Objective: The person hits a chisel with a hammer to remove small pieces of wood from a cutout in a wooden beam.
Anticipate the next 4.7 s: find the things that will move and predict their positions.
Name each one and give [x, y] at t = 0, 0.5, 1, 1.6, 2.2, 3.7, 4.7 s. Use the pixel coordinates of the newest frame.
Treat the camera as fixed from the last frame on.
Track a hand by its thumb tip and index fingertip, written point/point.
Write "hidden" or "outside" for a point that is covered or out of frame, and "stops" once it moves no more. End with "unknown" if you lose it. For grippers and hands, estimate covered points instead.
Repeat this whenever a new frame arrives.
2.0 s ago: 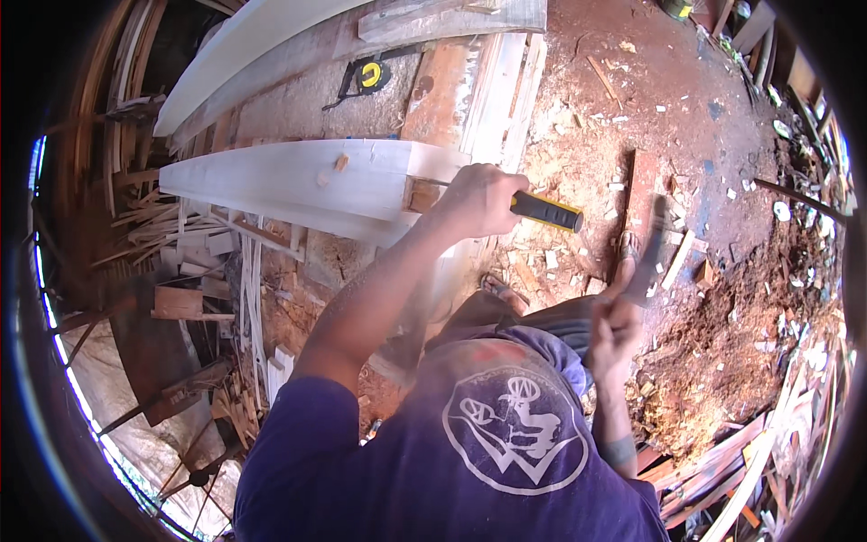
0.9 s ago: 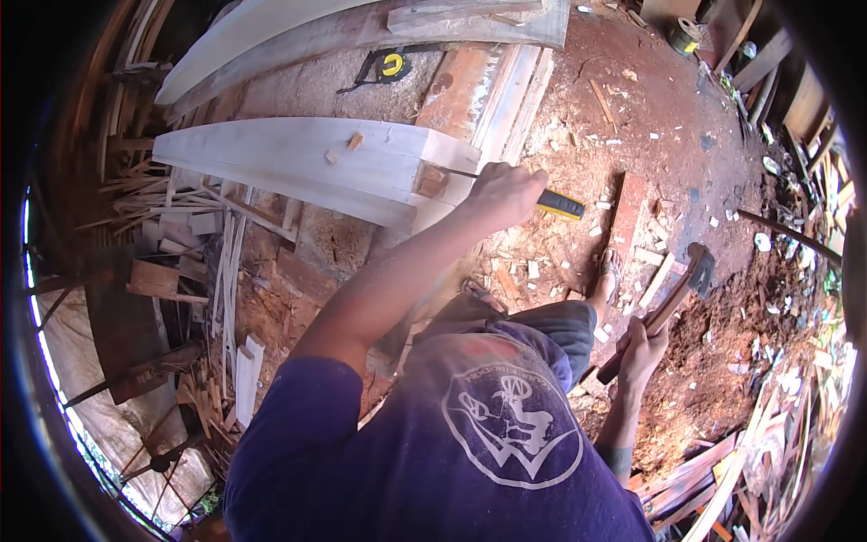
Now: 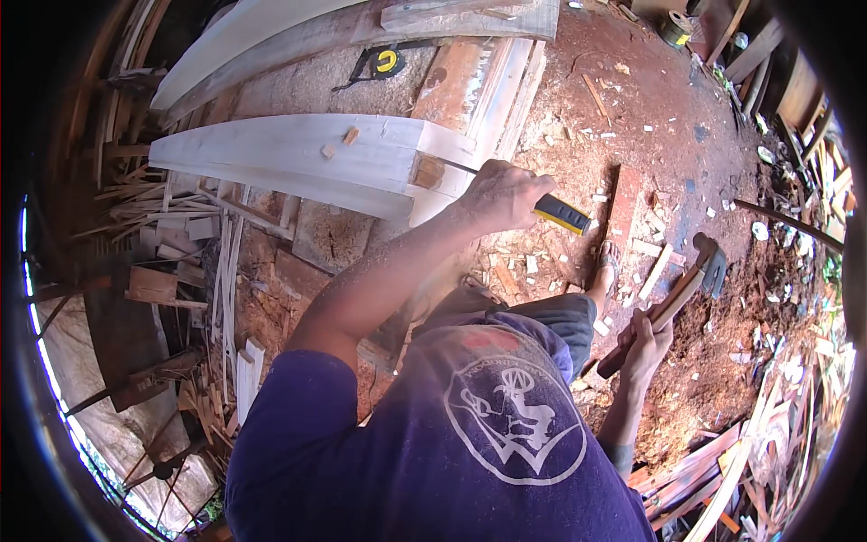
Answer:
chisel with yellow and black handle: [543, 206] [534, 197] [540, 192] [519, 142] [549, 164] [533, 157] [552, 219]
claw hammer with wooden handle: [671, 305] [670, 302] [671, 292] [680, 295] [674, 292] [679, 265] [664, 262]
left hand: [530, 211]/[540, 194] [529, 197]/[529, 188] [531, 196]/[533, 185] [523, 144]/[516, 139] [536, 171]/[539, 154] [522, 167]/[524, 157] [534, 222]/[534, 211]
right hand: [642, 313]/[645, 315] [643, 313]/[646, 311] [639, 305]/[645, 307] [646, 306]/[653, 307] [643, 306]/[650, 304] [618, 267]/[621, 268] [632, 277]/[638, 284]

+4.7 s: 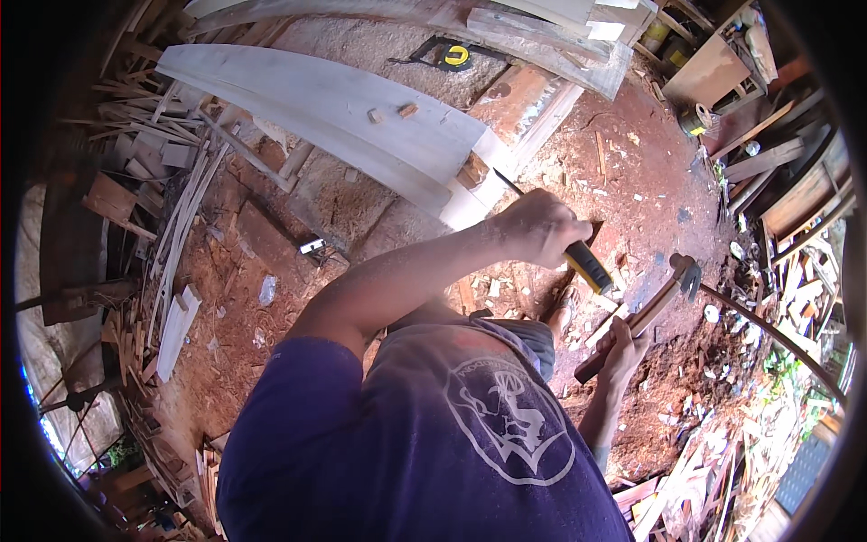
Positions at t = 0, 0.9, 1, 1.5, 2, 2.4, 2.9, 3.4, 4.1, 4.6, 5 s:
chisel with yellow and black handle: [576, 252] [573, 214] [575, 216] [578, 210] [578, 207] [579, 207] [580, 206] [579, 202] [402, 99] [422, 160] [445, 165]
claw hammer with wooden handle: [649, 313] [650, 315] [651, 313] [653, 313] [652, 312] [652, 310] [660, 330] [630, 305] [631, 318] [656, 267] [599, 218]
left hand: [557, 250]/[563, 241] [553, 219]/[561, 207] [556, 219]/[564, 207] [561, 214]/[569, 203] [559, 214]/[566, 202] [561, 213]/[568, 202] [562, 211]/[569, 198] [560, 207]/[568, 195] [447, 98]/[439, 117] [458, 141]/[446, 149] [479, 146]/[466, 148]
right hand: [618, 319]/[622, 326] [622, 320]/[626, 325] [621, 320]/[626, 326] [620, 321]/[627, 327] [621, 318]/[627, 325] [621, 316]/[626, 325] [623, 319]/[622, 323] [592, 311]/[594, 301] [607, 321]/[609, 326] [632, 284]/[636, 283] [620, 260]/[631, 246]

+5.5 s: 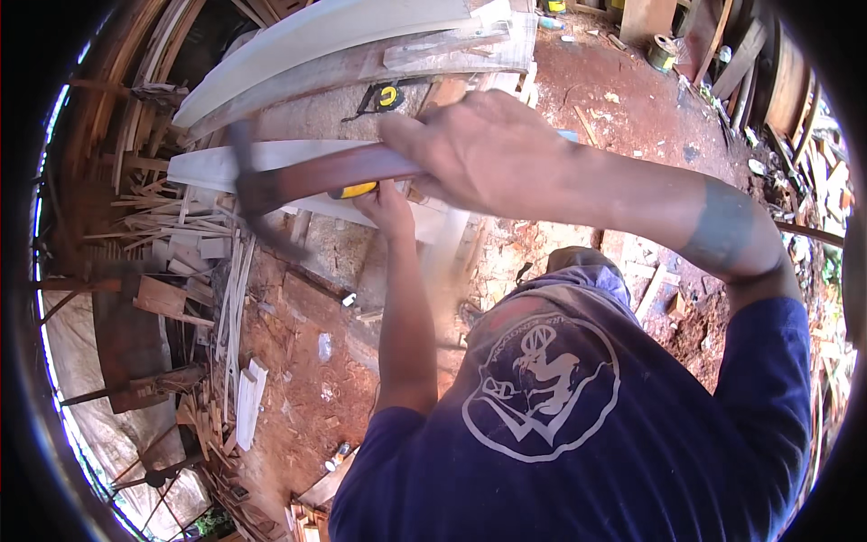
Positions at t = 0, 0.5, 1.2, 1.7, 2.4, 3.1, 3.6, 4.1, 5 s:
chisel with yellow and black handle: [360, 187] [363, 168] [374, 172] [364, 205] [367, 184] [370, 166] [376, 152] [338, 162] [389, 151]
claw hammer with wooden handle: [345, 168] [309, 137] [426, 123] [535, 134] [341, 170] [365, 128] [459, 118] [594, 152] [365, 40]
left hand: [385, 164]/[377, 160] [385, 151]/[381, 151] [396, 152]/[394, 165] [384, 174]/[380, 182] [377, 157]/[371, 162] [396, 151]/[394, 149] [408, 142]/[399, 162] [364, 145]/[360, 169] [405, 141]/[409, 156]
right hand: [434, 171]/[426, 140] [407, 143]/[393, 112] [477, 155]/[471, 135] [549, 178]/[558, 172] [430, 174]/[420, 152] [438, 166]/[434, 134] [496, 165]/[490, 149] [591, 197]/[597, 191] [439, 105]/[441, 73]

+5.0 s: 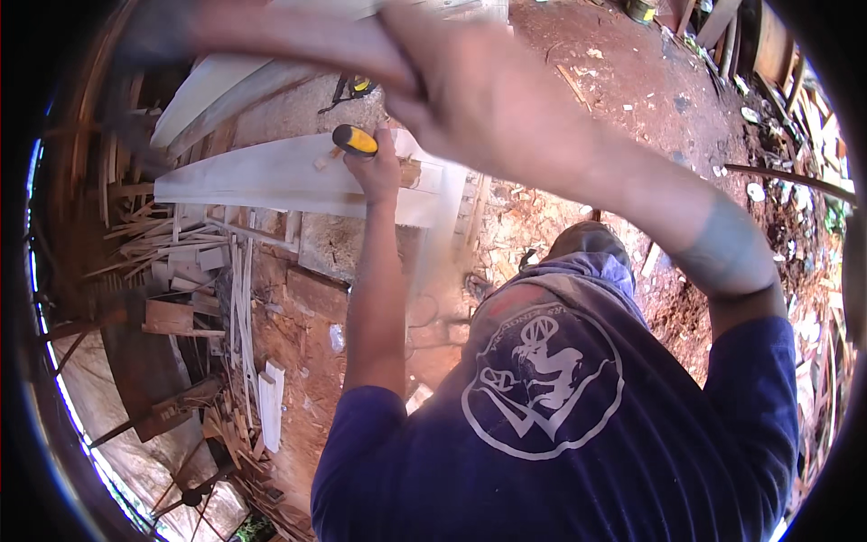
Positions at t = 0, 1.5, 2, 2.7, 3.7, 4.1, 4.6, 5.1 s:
chisel with yellow and black handle: [362, 142] [348, 152] [351, 147] [352, 147] [344, 169] [345, 171] [355, 173] [347, 174]
claw hammer with wooden handle: [305, 37] [475, 106] [445, 100] [394, 93] [323, 75] [282, 69] [428, 70] [491, 85]
left hand: [377, 130]/[383, 144] [368, 131]/[366, 156] [374, 131]/[372, 153] [379, 137]/[378, 157] [372, 146]/[369, 171] [377, 150]/[375, 172] [380, 161]/[380, 180] [370, 149]/[371, 172]
right hand: [399, 89]/[396, 54] [509, 152]/[516, 142] [386, 62]/[382, 22] [462, 117]/[454, 95] [410, 4]/outside [399, 89]/[396, 76] [485, 118]/[480, 97] [523, 132]/[526, 116]

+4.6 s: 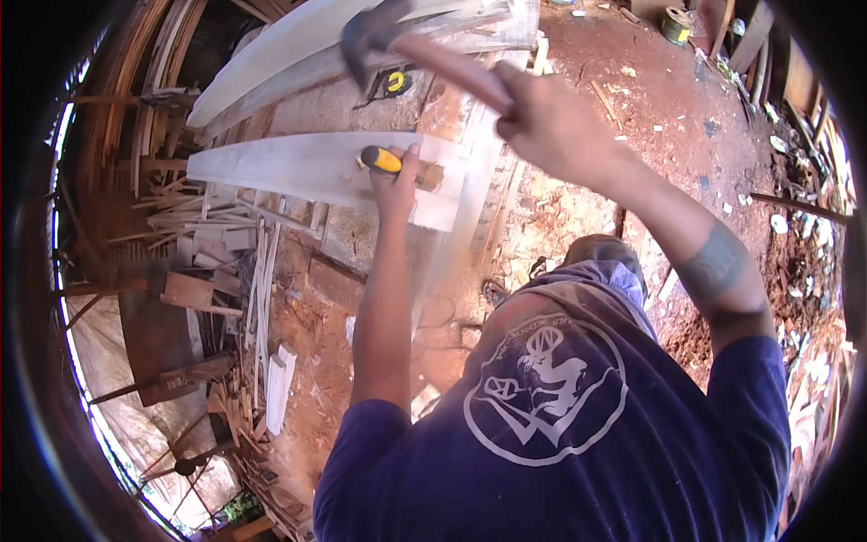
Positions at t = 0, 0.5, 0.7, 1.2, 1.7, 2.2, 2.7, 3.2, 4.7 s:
chisel with yellow and black handle: [387, 161] [380, 161] [380, 155] [384, 157] [388, 216] [378, 148] [374, 163] [375, 166] [377, 172]
claw hammer with wooden handle: [458, 70] [517, 89] [430, 45] [276, 32] [548, 95] [506, 109] [390, 86] outside [569, 161]
left hand: [412, 152]/[411, 171] [404, 141]/[403, 162] [406, 138]/[402, 159] [409, 141]/[409, 147] [408, 176]/[410, 192] [408, 137]/[399, 160] [403, 144]/[396, 163] [408, 153]/[398, 173] [407, 155]/[401, 179]
right hand: [508, 120]/[505, 100] [544, 137]/[549, 121] [489, 95]/[491, 73] [414, 95]/[392, 58] [567, 144]/[568, 129] [543, 148]/[539, 132] [459, 115]/[441, 90] [405, 81]/[387, 45] [579, 201]/[586, 191]

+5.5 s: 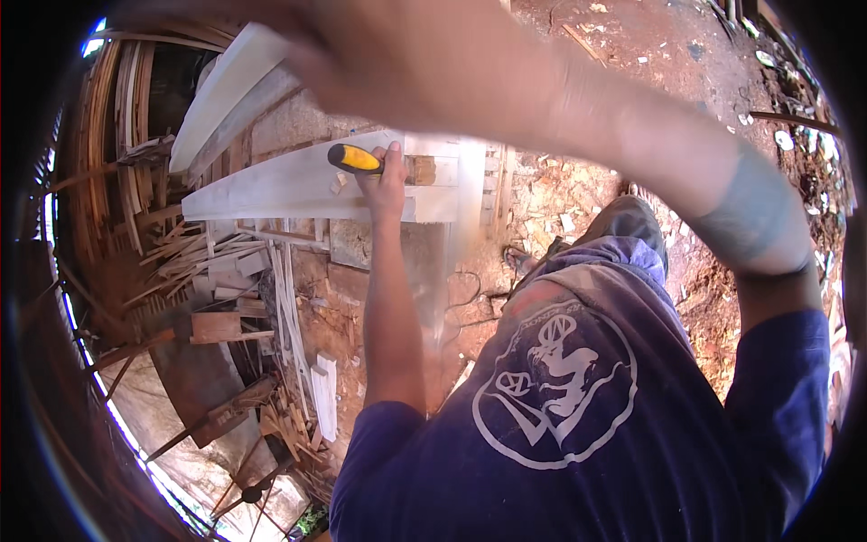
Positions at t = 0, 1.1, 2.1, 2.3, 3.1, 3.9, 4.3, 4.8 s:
chisel with yellow and black handle: [363, 160] [357, 179] [368, 175] [376, 193] [520, 163] stops
claw hammer with wooden handle: hidden [500, 90] [417, 135] [554, 97] [653, 231] [742, 249] [723, 242] [689, 242]
left hand: [396, 141]/[388, 167] [384, 152]/[383, 178] [397, 153]/[392, 160] [399, 160]/[401, 181] [518, 168]/[516, 153] [513, 162]/[512, 143] [508, 159]/[507, 146] [506, 166]/[504, 151]
right hand: [394, 75]/[381, 48] [539, 138]/[542, 126] [495, 144]/[473, 121] [578, 145]/[576, 125] [631, 251]/[636, 258] [697, 240]/[695, 244] [678, 244]/[675, 250] [643, 237]/[642, 244]

